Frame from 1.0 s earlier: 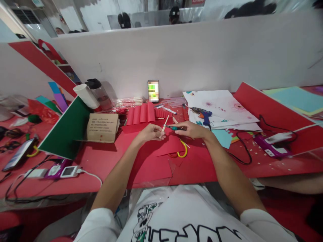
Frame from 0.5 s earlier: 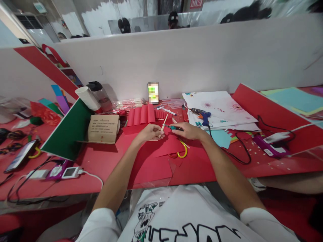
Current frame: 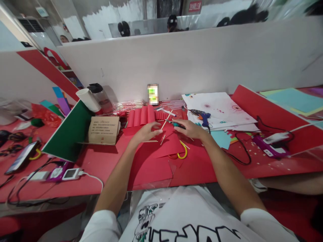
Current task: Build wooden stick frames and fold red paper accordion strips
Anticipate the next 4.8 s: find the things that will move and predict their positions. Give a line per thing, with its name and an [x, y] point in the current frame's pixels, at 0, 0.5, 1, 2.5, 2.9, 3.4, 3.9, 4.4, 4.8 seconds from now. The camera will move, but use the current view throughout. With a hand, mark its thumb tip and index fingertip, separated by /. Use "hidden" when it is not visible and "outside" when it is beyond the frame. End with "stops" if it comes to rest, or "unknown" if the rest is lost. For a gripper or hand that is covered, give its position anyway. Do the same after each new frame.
green-handled cutting pliers: [177, 124] [170, 130] [169, 129] [176, 120] [188, 133] [192, 131] [198, 128] stops
short wooden stick: [165, 122] [160, 123] [159, 122] [157, 122] [165, 128] [166, 126] [172, 124] [172, 135] hidden
left hand: [163, 132]/[162, 127] [160, 131]/[166, 122] [160, 130]/[166, 121] [157, 129]/[162, 124] [163, 135]/[168, 133] [160, 135]/[168, 131] [164, 135]/[170, 128] [161, 133]/[160, 132] [161, 136]/[162, 133]
right hand: [175, 128]/[170, 122] [166, 134]/[164, 131] [165, 133]/[163, 129] [173, 124]/[176, 121] [183, 129]/[186, 121] [171, 125]/[169, 122] [174, 119]/[175, 118] [171, 131]/[170, 131] [164, 138]/[163, 136]

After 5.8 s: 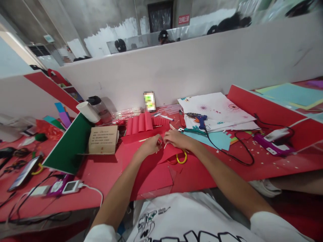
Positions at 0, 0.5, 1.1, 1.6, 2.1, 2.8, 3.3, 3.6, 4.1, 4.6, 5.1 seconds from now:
long wooden stick: [150, 148] [150, 148] [150, 148] [150, 148] [150, 148] [150, 148] [150, 149] [152, 148] [153, 135] [155, 139] [156, 138]
short wooden stick: [165, 145] [161, 140] [161, 138] [162, 136] [161, 138] [158, 138] stops
left hand: [159, 147]/[163, 144] [162, 143]/[160, 138] [164, 134]/[161, 135] [162, 137]/[164, 137] [162, 139]/[162, 139] [155, 142]/[156, 143] [149, 151]/[150, 151] [154, 151]/[155, 153] [160, 135]/[158, 131] stops
right hand: [167, 141]/[166, 145] [165, 140]/[162, 136] [163, 130]/[163, 129] [163, 131]/[162, 128] [162, 134]/[163, 134] [162, 139]/[162, 140] [164, 135]/[162, 137] [164, 132]/[164, 133] [161, 137]/[161, 135] [160, 139]/[161, 137] [160, 139]/[161, 138]

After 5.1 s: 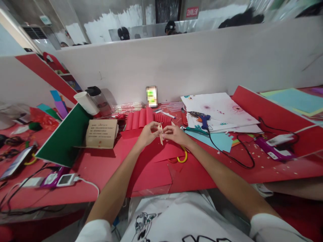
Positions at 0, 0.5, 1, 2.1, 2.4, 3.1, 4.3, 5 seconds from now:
long wooden stick: [160, 135] [154, 131] [147, 146] [152, 138] [151, 141] [151, 142] [153, 143] [154, 143]
short wooden stick: [162, 130] [164, 126] [163, 132] [167, 132] [159, 145] [169, 128] [159, 139] [159, 136]
left hand: [162, 131]/[161, 126] [157, 127]/[159, 123] [151, 144]/[152, 144] [149, 142]/[151, 141] [148, 146]/[148, 146] [149, 146]/[149, 145] [151, 146]/[149, 146] [152, 146]/[150, 145]
right hand: [161, 136]/[162, 135] [164, 132]/[164, 127] [165, 133]/[163, 136] [175, 132]/[169, 135] [163, 146]/[150, 143] [170, 127]/[168, 132] [157, 142]/[156, 142] [158, 141]/[156, 141]

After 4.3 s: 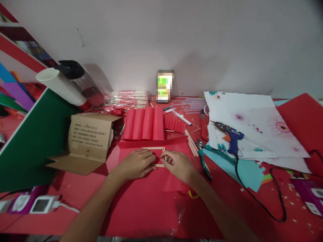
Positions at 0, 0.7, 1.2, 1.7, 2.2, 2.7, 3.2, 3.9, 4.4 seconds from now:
short wooden stick: [166, 157] [166, 151] stops
left hand: [155, 167]/[152, 164] [156, 167]/[153, 163] [159, 173]/[162, 164] [160, 176]/[164, 164] [160, 177]/[163, 164] [162, 177]/[159, 167] [159, 167]/[161, 167] [144, 159]/[147, 160] [139, 155]/[139, 157]

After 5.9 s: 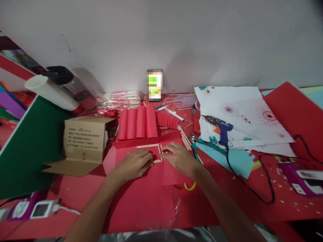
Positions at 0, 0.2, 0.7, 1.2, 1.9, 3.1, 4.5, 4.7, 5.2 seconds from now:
blue hot glue gun: [221, 126] [221, 126] [221, 126] [221, 126] [221, 125] [190, 131] [183, 146] [181, 146] [180, 146]
left hand: [152, 163]/[150, 162] [152, 163]/[150, 162] [152, 162]/[151, 162] [154, 163]/[151, 162] [152, 160]/[149, 161] [145, 149]/[148, 146] stops
right hand: [165, 157]/[159, 158] [164, 156]/[158, 157] [163, 156]/[157, 157] [181, 140]/[178, 139] [219, 132]/[225, 132] [193, 145]/[202, 142] [178, 149]/[180, 151] stops

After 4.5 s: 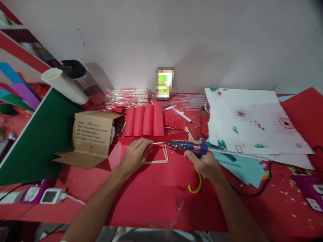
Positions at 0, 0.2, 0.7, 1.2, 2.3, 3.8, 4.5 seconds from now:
blue hot glue gun: [190, 147] [188, 147] [187, 147] [187, 147] [187, 148] [217, 132] [220, 130]
right hand: [184, 150]/[187, 153] [183, 151]/[188, 155] [183, 150]/[186, 154] [183, 150]/[185, 153] [183, 150]/[184, 152] [213, 140]/[223, 144] [217, 139]/[227, 136]

